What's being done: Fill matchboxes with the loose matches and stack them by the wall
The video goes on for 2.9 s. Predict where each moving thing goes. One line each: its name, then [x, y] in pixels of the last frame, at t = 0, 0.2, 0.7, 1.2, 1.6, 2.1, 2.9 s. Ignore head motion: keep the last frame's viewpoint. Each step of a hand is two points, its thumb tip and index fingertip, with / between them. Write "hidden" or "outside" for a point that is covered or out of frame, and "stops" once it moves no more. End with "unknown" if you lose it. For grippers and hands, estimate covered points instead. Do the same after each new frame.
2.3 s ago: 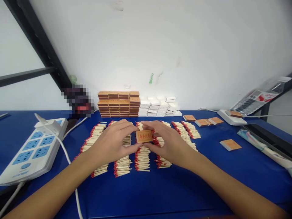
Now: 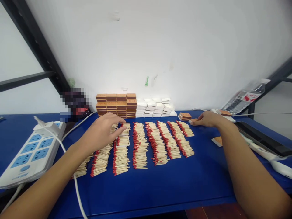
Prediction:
orange matchbox sleeve: [194, 122] [194, 122] [152, 117] [140, 127] [147, 121] [166, 110] [195, 111]
white matchbox tray with matches: hidden hidden hidden hidden [134, 129] [140, 145] [139, 144]
left hand: [127, 127]/[126, 124] [127, 127]/[126, 123] [137, 136]/[137, 121] [137, 136]/[138, 127] [136, 135]/[136, 123] [144, 149]/[143, 140] [139, 141]/[140, 133]
right hand: [190, 122]/[199, 125] [189, 123]/[198, 124] [151, 125]/[159, 120] [140, 130]/[145, 131] [149, 120]/[151, 128] [165, 109]/[167, 115] [198, 108]/[200, 114]

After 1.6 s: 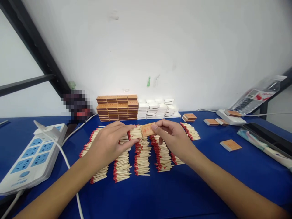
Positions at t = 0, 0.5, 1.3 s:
orange matchbox sleeve: [148, 130] [169, 115] [202, 113]
white matchbox tray with matches: [136, 133] [142, 149] [141, 149]
left hand: [137, 139]/[137, 127] [146, 155]/[145, 144] [141, 146]/[142, 137]
right hand: [151, 124]/[153, 132] [168, 111]/[170, 117] [204, 109]/[206, 116]

